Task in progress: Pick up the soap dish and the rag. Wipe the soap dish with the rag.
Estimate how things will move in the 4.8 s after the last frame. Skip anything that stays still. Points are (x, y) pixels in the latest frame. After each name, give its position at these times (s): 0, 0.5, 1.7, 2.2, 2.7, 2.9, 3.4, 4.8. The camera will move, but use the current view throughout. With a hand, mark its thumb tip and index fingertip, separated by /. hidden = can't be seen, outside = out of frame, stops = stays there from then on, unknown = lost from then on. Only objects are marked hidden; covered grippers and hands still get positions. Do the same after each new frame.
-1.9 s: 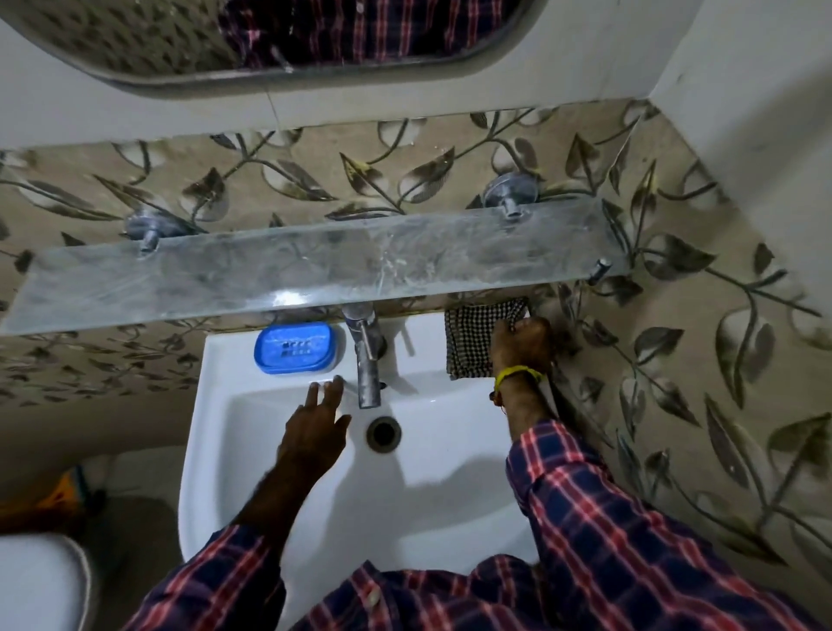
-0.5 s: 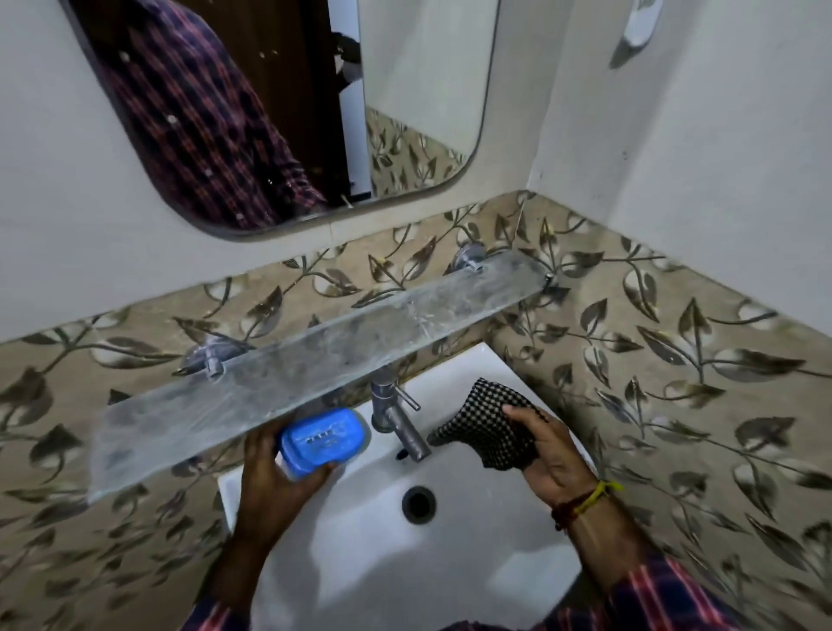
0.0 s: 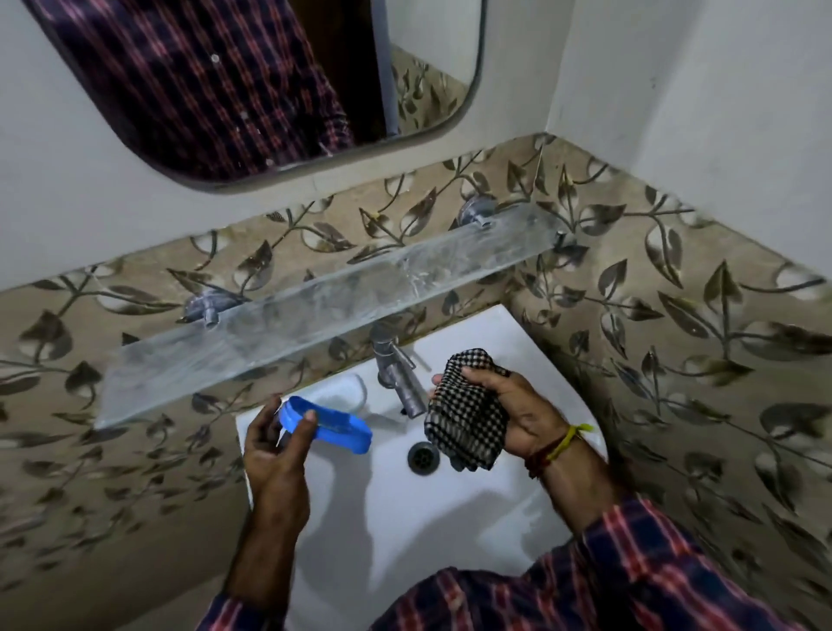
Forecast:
blue plastic soap dish: (325, 424) (372, 444) (372, 415) (379, 418) (382, 388) (384, 390) (375, 389) (382, 386)
black and white checkered rag: (467, 411) (460, 415) (411, 419) (417, 423) (423, 441) (432, 454) (421, 457) (429, 434)
left hand: (309, 419)/(292, 399) (298, 428)/(361, 408) (363, 376)/(391, 363) (378, 372)/(409, 365) (351, 350)/(390, 341) (354, 348)/(393, 344) (347, 343)/(392, 350) (371, 360)/(381, 334)
right hand: (459, 373)/(444, 373) (433, 380)/(428, 378) (375, 385)/(374, 377) (386, 387)/(382, 382) (384, 417)/(382, 419) (387, 431)/(384, 430) (389, 440)/(376, 429) (389, 399)/(381, 388)

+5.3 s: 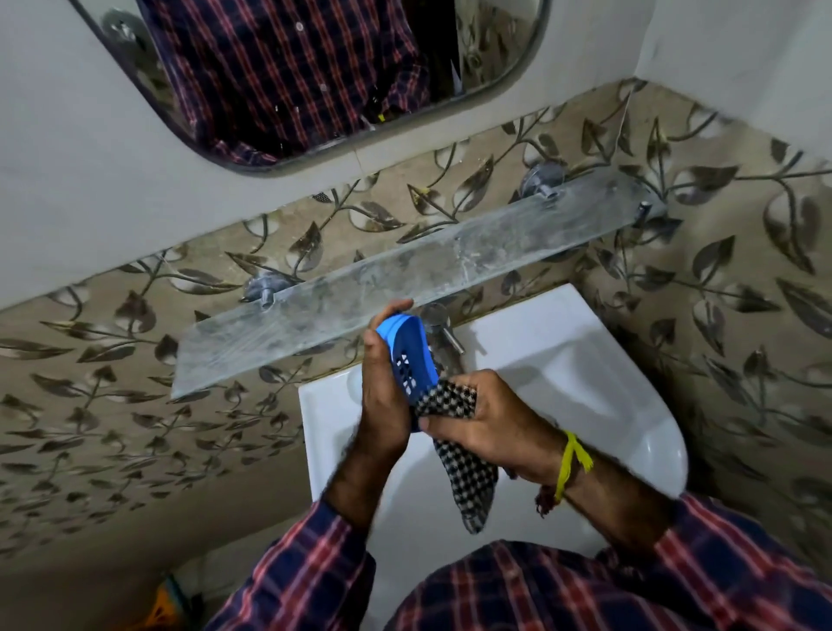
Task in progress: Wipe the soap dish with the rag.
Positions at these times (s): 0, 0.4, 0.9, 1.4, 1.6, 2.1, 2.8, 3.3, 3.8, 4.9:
blue plastic soap dish: (408, 367) (413, 372) (425, 389) (419, 383) (415, 384) (421, 388) (423, 407) (428, 421) (434, 424) (437, 422)
black and white checkered rag: (462, 449) (462, 438) (492, 426) (469, 438) (460, 440) (450, 454) (499, 402) (431, 402) (426, 410) (441, 417)
left hand: (380, 326)/(419, 310) (377, 308)/(422, 305) (462, 444)/(403, 347) (396, 360)/(419, 318) (371, 342)/(436, 325) (385, 351)/(451, 362) (363, 371)/(430, 363) (387, 370)/(446, 363) (383, 374)/(446, 367) (392, 374)/(448, 369)
right hand: (417, 417)/(417, 410) (420, 433)/(425, 416) (439, 395)/(451, 396) (422, 393)/(412, 384) (413, 401)/(410, 395) (416, 420)/(430, 426) (484, 353)/(463, 364) (440, 433)/(409, 381) (414, 439)/(412, 376) (450, 438)/(411, 396)

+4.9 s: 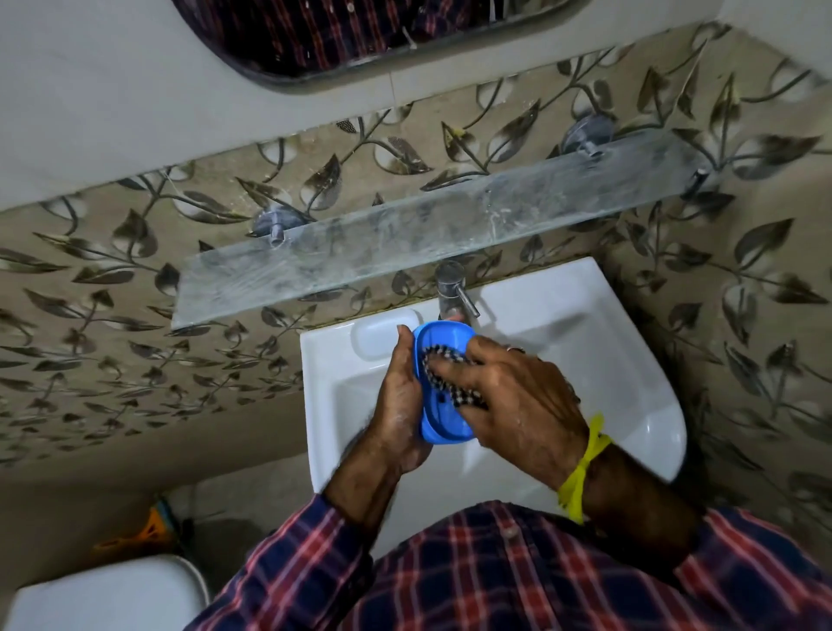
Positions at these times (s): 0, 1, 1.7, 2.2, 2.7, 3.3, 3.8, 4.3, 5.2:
blue plastic soap dish: (445, 383) (430, 361) (426, 359) (431, 367) (427, 370) (418, 361) (412, 356) (432, 365) (429, 342)
black and white checkered rag: (452, 377) (449, 398) (454, 366) (449, 358) (437, 353) (450, 374) (452, 384) (486, 434) (561, 390)
left hand: (403, 329)/(462, 329) (387, 311)/(456, 323) (375, 311)/(447, 321) (379, 315)/(448, 317) (380, 319)/(450, 320) (371, 316)/(442, 322) (364, 309)/(422, 307) (401, 311)/(446, 304) (402, 293)/(442, 291)
right hand: (459, 399)/(423, 353) (469, 429)/(422, 408) (469, 395)/(434, 368) (463, 380)/(437, 334) (442, 374)/(428, 325) (454, 384)/(432, 347) (461, 396)/(428, 371) (449, 402)/(439, 405) (473, 430)/(464, 425)

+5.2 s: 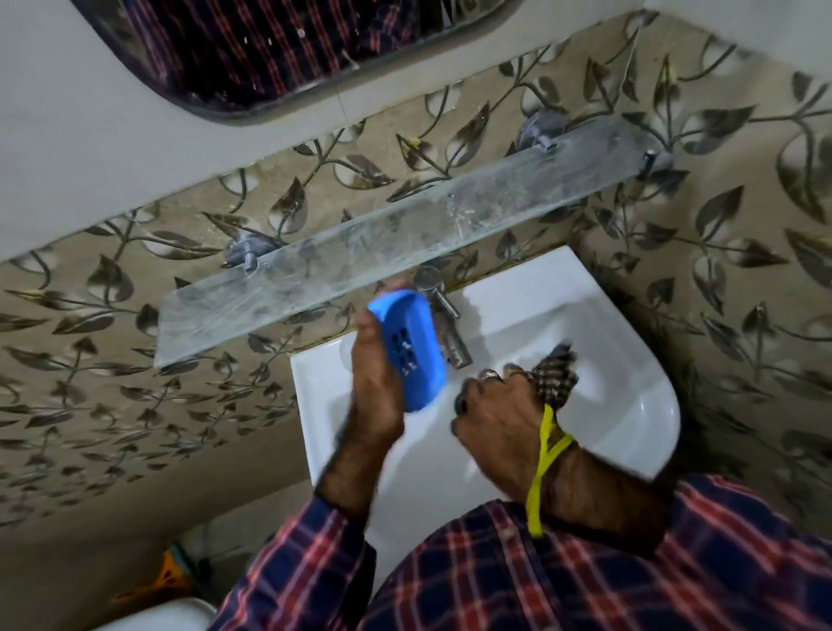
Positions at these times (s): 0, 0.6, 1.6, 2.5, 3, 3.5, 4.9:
blue plastic soap dish: (410, 349) (390, 346) (409, 332) (391, 343) (422, 361) (409, 390) (416, 385)
black and white checkered rag: (546, 380) (454, 374) (440, 367) (522, 376) (448, 330) (412, 368) (436, 344)
left hand: (375, 305)/(417, 297) (346, 306)/(391, 285) (377, 283)/(416, 270) (392, 308)/(387, 284) (430, 349)/(421, 352) (398, 365)/(405, 350) (422, 357)/(411, 348)
right hand: (465, 430)/(457, 426) (441, 388)/(421, 358) (428, 380)/(414, 358) (469, 415)/(434, 428) (468, 332)/(424, 301) (440, 372)/(393, 347) (447, 347)/(408, 313)

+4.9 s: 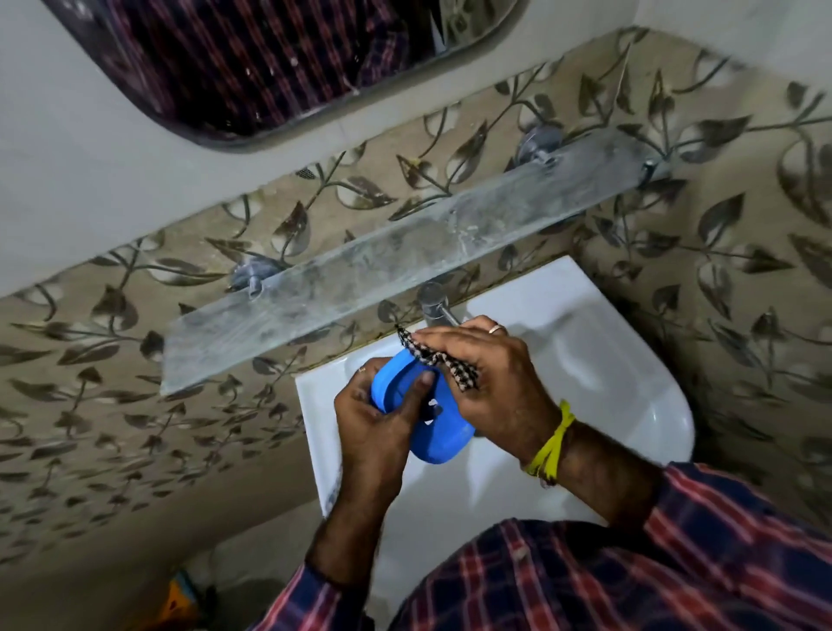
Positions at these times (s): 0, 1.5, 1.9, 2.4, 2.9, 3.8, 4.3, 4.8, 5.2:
blue plastic soap dish: (426, 405) (414, 408) (412, 414) (422, 400) (404, 402) (409, 408) (391, 389) (402, 399) (399, 390)
black and white checkered rag: (445, 363) (430, 387) (428, 391) (441, 380) (440, 391) (423, 387) (426, 372) (426, 368) (437, 352)
left hand: (430, 376)/(420, 368) (400, 388)/(400, 386) (405, 395)/(401, 393) (420, 385)/(408, 390) (404, 388)/(390, 395) (401, 384)/(398, 394) (388, 365)/(386, 372) (404, 370)/(397, 362) (391, 359)/(381, 352)
right hand: (456, 366)/(415, 332) (458, 391)/(406, 358) (457, 381)/(412, 361) (464, 368)/(421, 351) (467, 381)/(423, 354) (458, 381)/(407, 351) (463, 371)/(406, 334) (444, 366)/(401, 335) (434, 347)/(410, 314)

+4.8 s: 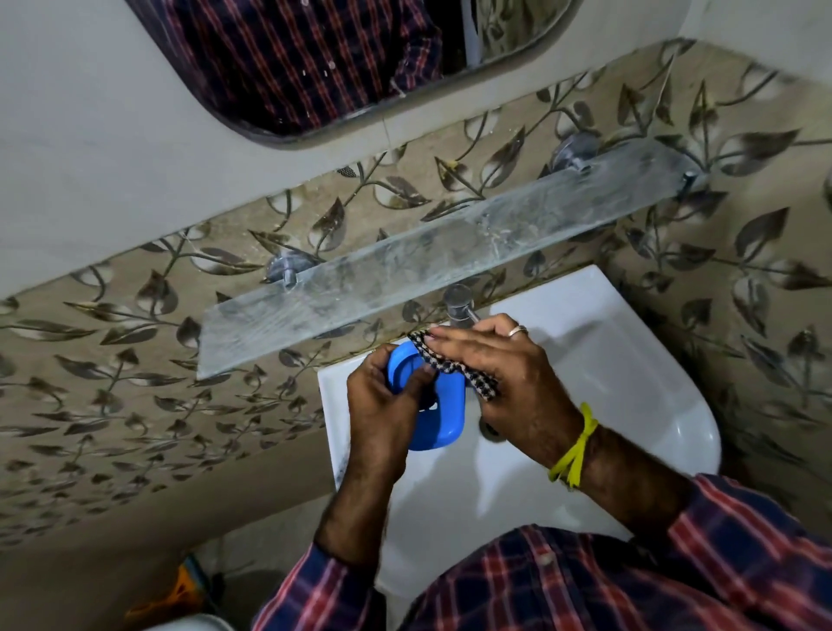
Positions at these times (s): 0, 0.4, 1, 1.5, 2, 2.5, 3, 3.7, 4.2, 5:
blue plastic soap dish: (428, 396) (426, 386) (421, 366) (427, 356) (416, 358) (415, 370) (418, 361) (429, 381) (428, 386) (440, 390)
black and white checkered rag: (455, 366) (467, 350) (486, 386) (454, 371) (484, 414) (468, 394) (453, 371) (475, 390) (450, 380) (440, 364)
left hand: (431, 368)/(425, 359) (420, 356)/(410, 348) (408, 332)/(394, 326) (417, 324)/(407, 316) (405, 328)/(394, 328) (403, 336)/(395, 332) (402, 338)/(391, 313) (398, 334)/(410, 328) (389, 352)/(439, 339) (402, 347)/(453, 339)
right hand: (473, 365)/(433, 332) (464, 346)/(443, 312) (477, 364)/(459, 336) (464, 370)/(448, 341) (487, 403)/(475, 397) (474, 398)/(454, 399) (463, 397)/(449, 389) (440, 365)/(433, 352) (442, 388)/(422, 351) (457, 380)/(413, 337)

